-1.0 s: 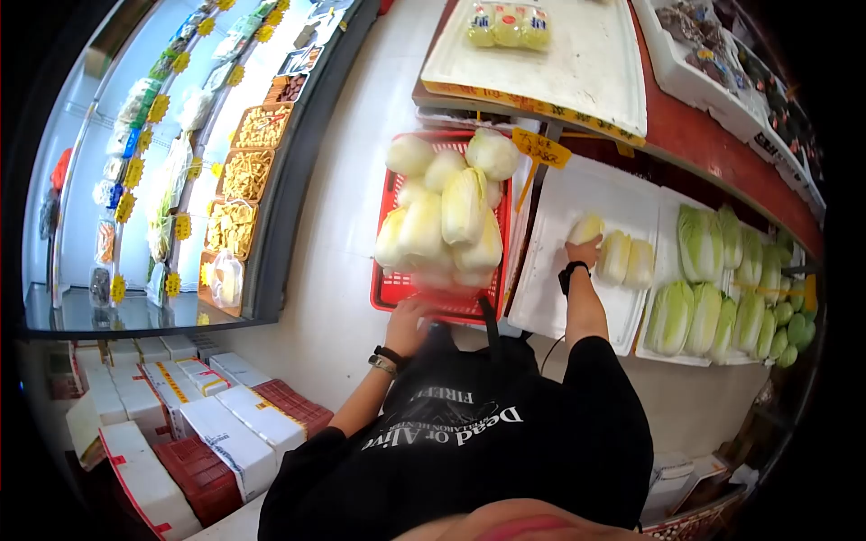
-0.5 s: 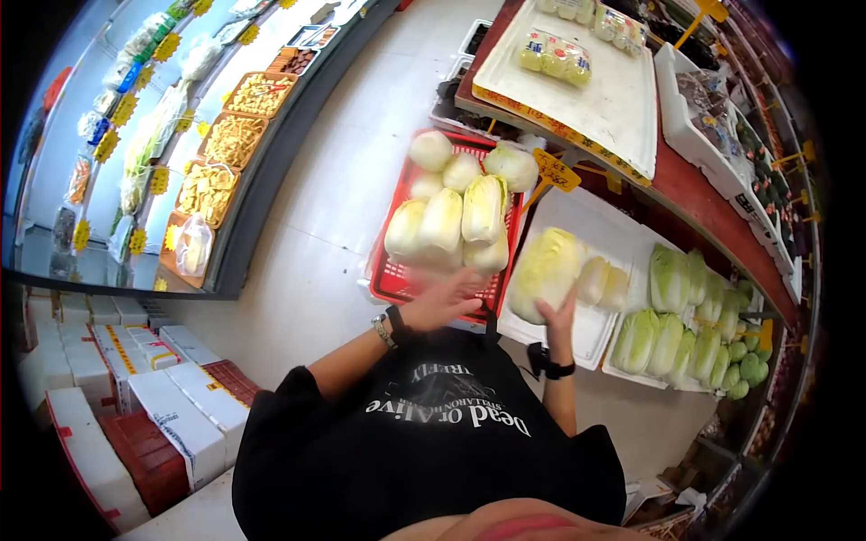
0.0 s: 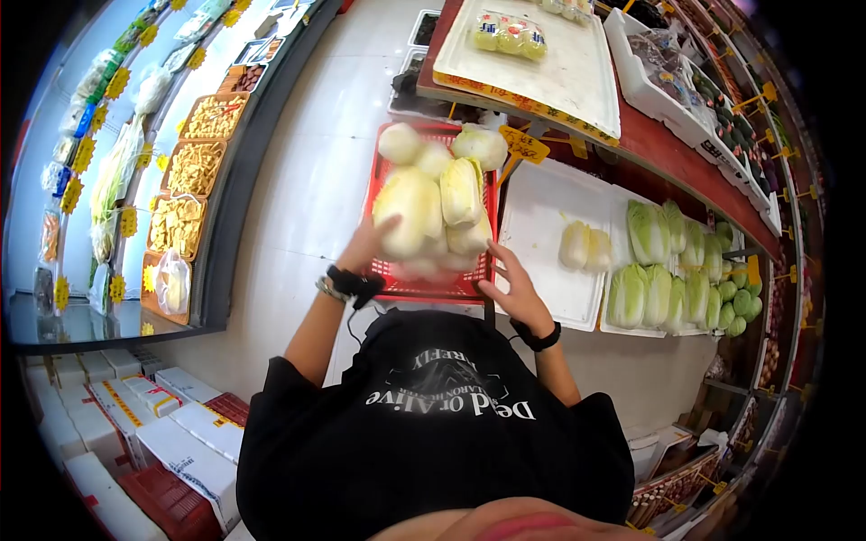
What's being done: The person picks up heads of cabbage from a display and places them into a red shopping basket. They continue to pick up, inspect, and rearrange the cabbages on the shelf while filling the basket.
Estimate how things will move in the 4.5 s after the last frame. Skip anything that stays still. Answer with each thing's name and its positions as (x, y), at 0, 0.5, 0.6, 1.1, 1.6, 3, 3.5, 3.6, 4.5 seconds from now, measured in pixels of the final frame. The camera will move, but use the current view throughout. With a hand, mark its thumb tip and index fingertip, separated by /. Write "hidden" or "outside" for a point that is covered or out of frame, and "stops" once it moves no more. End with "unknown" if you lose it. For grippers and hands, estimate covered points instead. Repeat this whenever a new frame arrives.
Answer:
large pale yellow napa cabbage: (407, 212) (397, 185) (396, 185) (391, 183) (383, 182) (392, 181) (367, 193) (370, 215) (435, 260)
pale yellow napa cabbage: (575, 245) (575, 245) (575, 245) (575, 245) (576, 239) (445, 271) (446, 270) (446, 270) hidden
left hand: (395, 218)/(396, 213) (391, 166)/(400, 180) (390, 166)/(398, 180) (380, 167)/(394, 182) (365, 166)/(366, 180) (385, 181)/(382, 187) (340, 209)/(353, 203) (345, 243)/(356, 224) (428, 286)/(422, 256)
right hand: (483, 283)/(492, 243) (551, 281)/(554, 267) (557, 281)/(559, 268) (589, 264)/(593, 261) (565, 251)/(591, 252) (468, 289)/(472, 256) (469, 286)/(475, 254) (469, 286)/(476, 252) (457, 277)/(440, 233)

